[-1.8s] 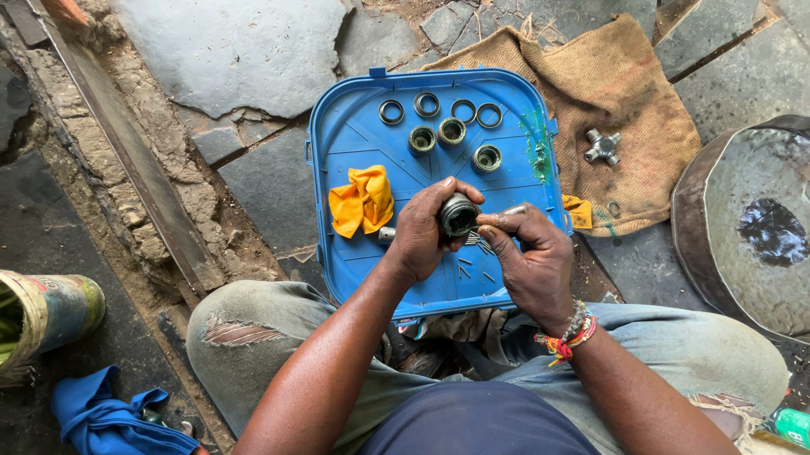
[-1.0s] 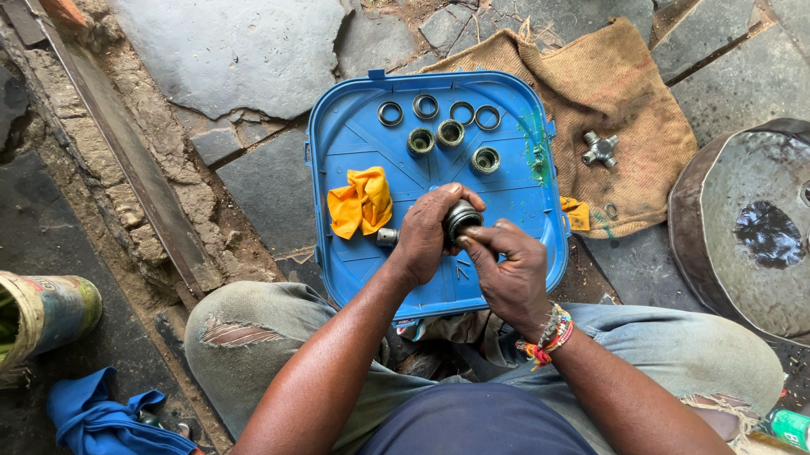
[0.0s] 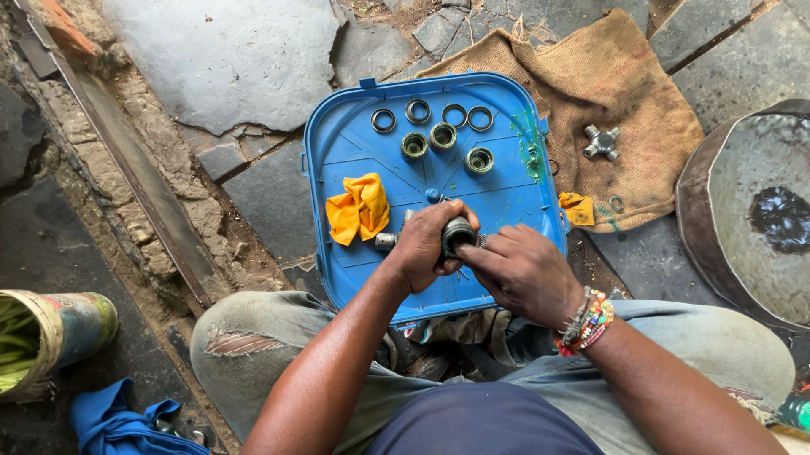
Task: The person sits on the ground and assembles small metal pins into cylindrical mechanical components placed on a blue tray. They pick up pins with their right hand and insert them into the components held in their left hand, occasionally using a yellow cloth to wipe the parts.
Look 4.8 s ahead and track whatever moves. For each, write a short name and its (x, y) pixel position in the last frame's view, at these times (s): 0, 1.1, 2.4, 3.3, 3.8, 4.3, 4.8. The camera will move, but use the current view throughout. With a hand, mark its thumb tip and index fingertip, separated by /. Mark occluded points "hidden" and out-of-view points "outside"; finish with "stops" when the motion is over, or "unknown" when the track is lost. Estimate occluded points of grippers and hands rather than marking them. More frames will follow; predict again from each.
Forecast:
dark metal bearing cup: (459, 236) (448, 231) (433, 202) (426, 199) (441, 209) (448, 219) (450, 221)
left hand: (456, 201)/(473, 226) (443, 193)/(460, 215) (409, 168)/(434, 182) (401, 166)/(428, 176) (429, 178)/(441, 185) (442, 189)/(452, 196) (444, 190)/(454, 198)
right hand: (473, 271)/(460, 249) (464, 275)/(443, 243) (508, 201)/(530, 164) (466, 242)/(466, 205) (493, 233)/(481, 219) (461, 248)/(453, 226) (458, 250)/(451, 226)

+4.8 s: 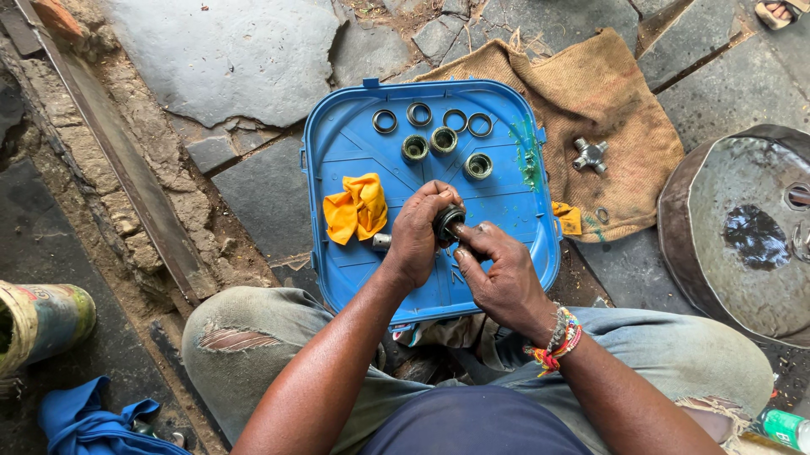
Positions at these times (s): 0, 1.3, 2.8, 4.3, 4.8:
right hand: (457, 253)/(451, 229) (461, 242)/(465, 237) (461, 241)/(462, 233) (445, 282)/(441, 235) (442, 301)/(445, 246)

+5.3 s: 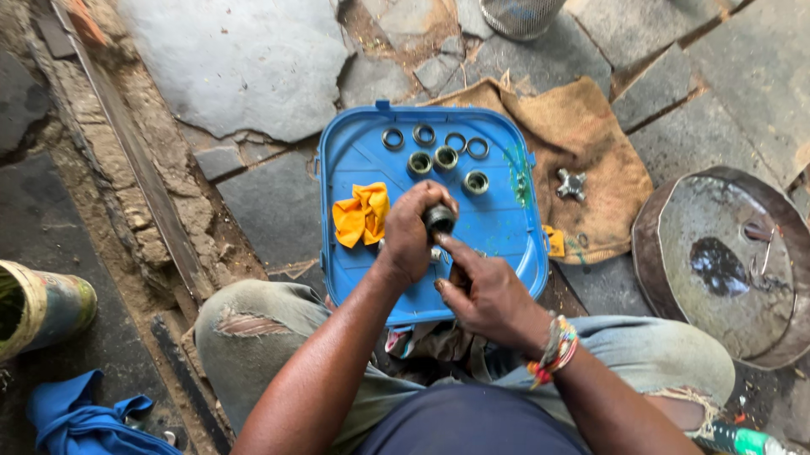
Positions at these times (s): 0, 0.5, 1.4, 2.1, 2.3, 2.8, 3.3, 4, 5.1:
dark metal bearing cup: (439, 220) (419, 202) (419, 201) (427, 203) (427, 203) (432, 203) (448, 215) (452, 222) (454, 223)
left hand: (432, 193)/(446, 203) (403, 169)/(421, 180) (404, 169)/(420, 180) (412, 173)/(429, 181) (413, 172)/(430, 180) (419, 173)/(435, 181) (437, 185)/(451, 192) (445, 192)/(459, 203) (446, 190)/(463, 205)
right hand: (442, 283)/(437, 238) (483, 266)/(491, 235) (479, 239)/(498, 211) (443, 254)/(448, 217) (468, 240)/(471, 220) (485, 231)/(482, 225) (463, 235)/(464, 221) (461, 241)/(455, 226) (472, 256)/(468, 236)

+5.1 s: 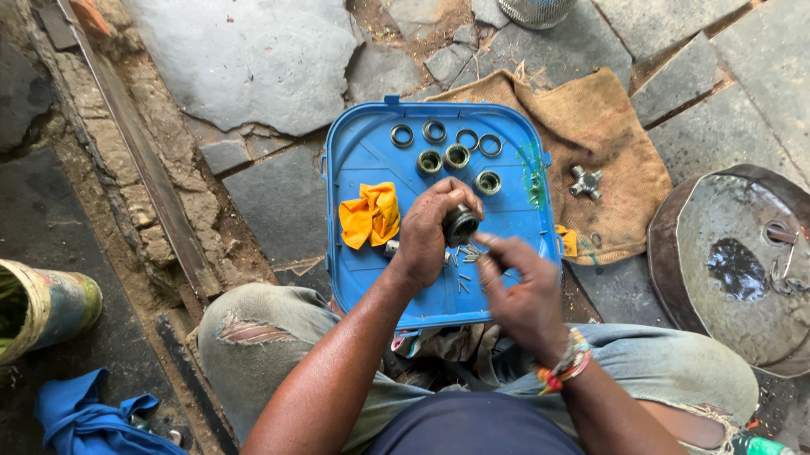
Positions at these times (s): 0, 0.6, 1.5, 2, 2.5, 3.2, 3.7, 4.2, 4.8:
dark metal bearing cup: (461, 225) (439, 208) (450, 218) (458, 228) (459, 227) (461, 229) (459, 237) (464, 245) (465, 243)
left hand: (453, 190)/(471, 206) (427, 175)/(445, 185) (441, 184)/(457, 196) (453, 194)/(466, 209) (456, 196)/(468, 208) (460, 200)/(469, 213) (456, 210)/(463, 222) (463, 217)/(468, 228) (463, 214)/(470, 226)
right hand: (479, 260)/(476, 239) (457, 280)/(467, 238) (499, 248)/(493, 238) (466, 246)/(468, 234) (469, 245)/(468, 231) (463, 251)/(462, 238) (455, 259)/(453, 246) (465, 258)/(464, 250) (465, 270)/(464, 253)

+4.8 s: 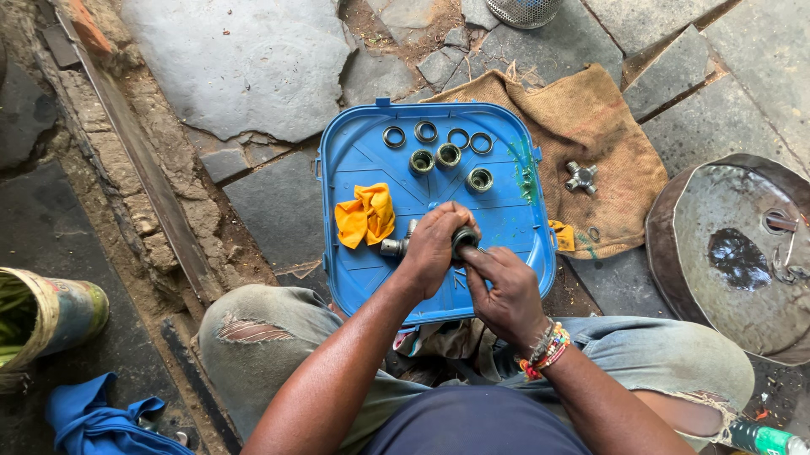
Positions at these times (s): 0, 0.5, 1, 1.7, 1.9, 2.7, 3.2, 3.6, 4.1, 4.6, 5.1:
left hand: (462, 213)/(469, 224) (463, 207)/(472, 218) (468, 210)/(475, 222) (476, 218)/(482, 229) (473, 221)/(479, 233) (467, 221)/(472, 232) (464, 224)/(468, 233) (461, 217)/(468, 224) (456, 210)/(463, 221) (448, 195)/(468, 217) (444, 205)/(460, 226)
right hand: (465, 267)/(463, 250) (473, 269)/(464, 248) (480, 264)/(477, 250) (474, 272)/(472, 259) (470, 278)/(468, 264) (466, 277)/(463, 261) (460, 275)/(459, 264) (468, 261)/(469, 247) (462, 257)/(466, 258) (498, 267)/(504, 251) (451, 269)/(456, 250)

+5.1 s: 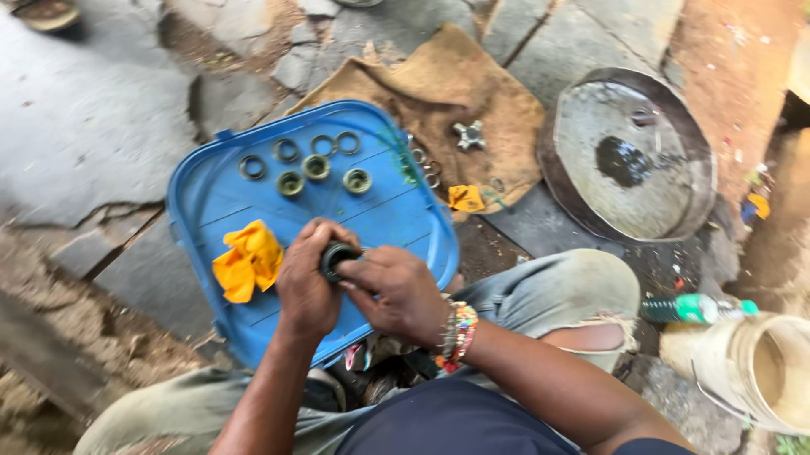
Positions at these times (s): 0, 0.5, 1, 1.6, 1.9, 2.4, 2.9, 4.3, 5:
dark metal bearing cup: (338, 262) (335, 264) (292, 258) (276, 252) (301, 252) (307, 250) (320, 244) (365, 253) (387, 203)
left hand: (319, 228)/(342, 244) (315, 235)/(332, 242) (269, 232)/(288, 238) (252, 227)/(272, 231) (278, 228)/(297, 234) (284, 227)/(301, 232) (298, 223)/(310, 219) (349, 231)/(365, 238) (379, 199)/(380, 192)
right hand: (346, 291)/(342, 271) (345, 296)/(341, 277) (760, 183)/(773, 172) (762, 216)/(772, 205) (733, 198)/(741, 186) (723, 194)/(729, 180) (663, 192)/(667, 174) (359, 275)/(357, 259) (375, 241)/(378, 232)

